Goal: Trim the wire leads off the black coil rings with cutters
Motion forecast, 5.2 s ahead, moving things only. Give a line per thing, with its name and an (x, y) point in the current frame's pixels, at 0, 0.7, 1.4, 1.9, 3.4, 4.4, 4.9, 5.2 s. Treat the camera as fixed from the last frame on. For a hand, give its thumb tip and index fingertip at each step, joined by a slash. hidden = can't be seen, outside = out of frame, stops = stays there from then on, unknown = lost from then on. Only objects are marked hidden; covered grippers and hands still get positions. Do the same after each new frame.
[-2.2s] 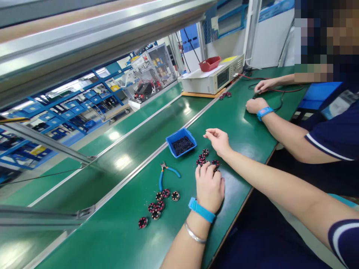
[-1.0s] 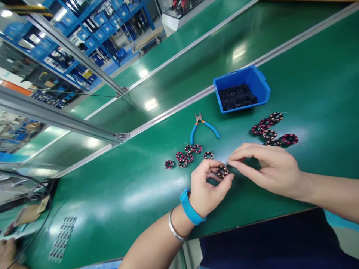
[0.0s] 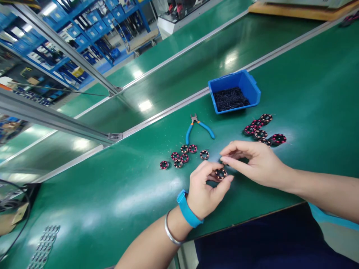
black coil ring with copper windings: (221, 173) (221, 173) (223, 175) hidden (196, 154) stops
black coil ring with red windings: hidden hidden hidden (257, 152) (213, 167) (218, 167) stops
left hand: (232, 177)/(228, 171) (232, 178)/(223, 171) (233, 179)/(225, 175) (219, 162)/(216, 153) (216, 171)/(215, 164) (225, 171)/(219, 166) (225, 171)/(222, 159) (226, 174)/(215, 169)
right hand: (222, 160)/(221, 160) (229, 163)/(218, 161) (229, 170)/(224, 177) unknown

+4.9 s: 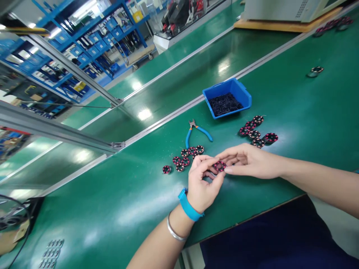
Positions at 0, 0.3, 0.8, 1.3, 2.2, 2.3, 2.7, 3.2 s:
black coil ring with red windings: (219, 167) (218, 165) (220, 165) (220, 167) (206, 177) (205, 179) (210, 183) (207, 182)
left hand: (224, 171)/(221, 160) (226, 174)/(215, 170) (204, 161)/(200, 172) (210, 162)/(205, 179) (221, 182)/(207, 173) (221, 185)/(206, 175) (221, 192)/(210, 181) (221, 189)/(206, 179)
right hand: (222, 173)/(212, 163) (219, 172)/(212, 161) (218, 176)/(215, 166) (219, 174)/(218, 168) (210, 180)/(207, 167) (205, 176)/(205, 172) (202, 174)/(207, 173) (201, 129)/(201, 127)

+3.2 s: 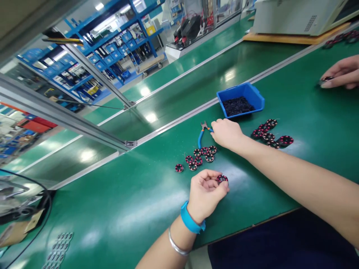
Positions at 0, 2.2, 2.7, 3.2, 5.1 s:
blue-handled wire cutters: (206, 132) hidden hidden (227, 176) hidden
black coil ring with red windings: (222, 179) (196, 182) (197, 183) (202, 188) (204, 193)
left hand: (238, 186)/(221, 177) (211, 184)/(202, 175) (212, 188)/(203, 175) (220, 199)/(211, 181) (224, 205)/(216, 188)

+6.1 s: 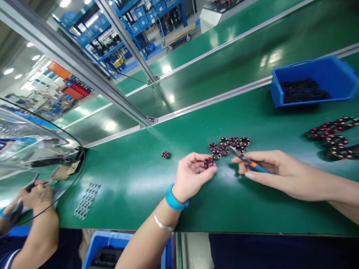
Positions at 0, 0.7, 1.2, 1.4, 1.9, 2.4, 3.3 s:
blue-handled wire cutters: (252, 164) (253, 156) (250, 160) (279, 139) (287, 137) (266, 147) (251, 159)
black coil ring with red windings: (209, 163) (241, 179) (244, 185) (233, 179) (179, 158) stops
black coil ring with red windings: (213, 147) (213, 147) (213, 147) (213, 147) (213, 147) (209, 147) (243, 182)
left hand: (219, 167)/(210, 161) (262, 194)/(236, 182) (265, 202)/(240, 186) (238, 187)/(229, 176) (202, 154)/(201, 142) (219, 154)/(213, 146) (251, 197)/(233, 179)
right hand: (239, 174)/(235, 170) (238, 169)/(238, 160) (235, 165)/(239, 161) (250, 146)/(258, 140) (260, 142)/(264, 137) (244, 154)/(246, 149) (234, 168)/(241, 163)

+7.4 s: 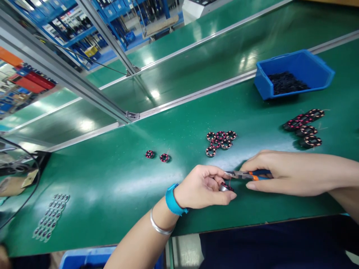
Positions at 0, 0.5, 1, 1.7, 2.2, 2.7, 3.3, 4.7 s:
blue-handled wire cutters: hidden hidden (254, 161) (244, 158) (233, 157) (239, 154) (259, 143) (257, 170)
black coil ring with red windings: (226, 188) (226, 187) (202, 168) (171, 157) stops
black coil ring with copper windings: (211, 152) (211, 152) (211, 152) (213, 159) (215, 162) (222, 168) (228, 179) (218, 175)
left hand: (244, 201)/(232, 181) (245, 202)/(233, 181) (202, 173)/(205, 164) (225, 165)/(211, 153) (234, 173)/(216, 160) (241, 179)/(216, 168) (248, 193)/(221, 176) (241, 191)/(219, 173)

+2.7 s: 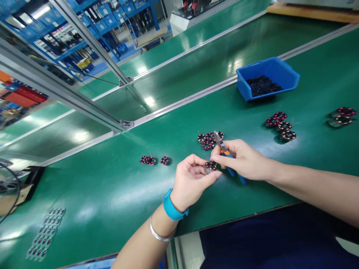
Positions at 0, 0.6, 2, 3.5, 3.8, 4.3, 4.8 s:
blue-handled wire cutters: (225, 152) (240, 141) (243, 166) (241, 171) (243, 161) (238, 173) (238, 173)
black coil ring with copper windings: (211, 167) (217, 176) (208, 174) (211, 176) stops
left hand: (227, 175)/(206, 168) (235, 188)/(211, 174) (229, 186)/(210, 172) (230, 188)/(217, 174) (231, 188)/(217, 175) (231, 184)/(218, 173) (231, 185)/(219, 174)
right hand: (209, 159)/(216, 161) (217, 156)/(228, 151) (231, 180)/(241, 181) (230, 182)/(246, 185) (230, 174)/(245, 177) (228, 189)/(242, 189) (228, 189)/(243, 189)

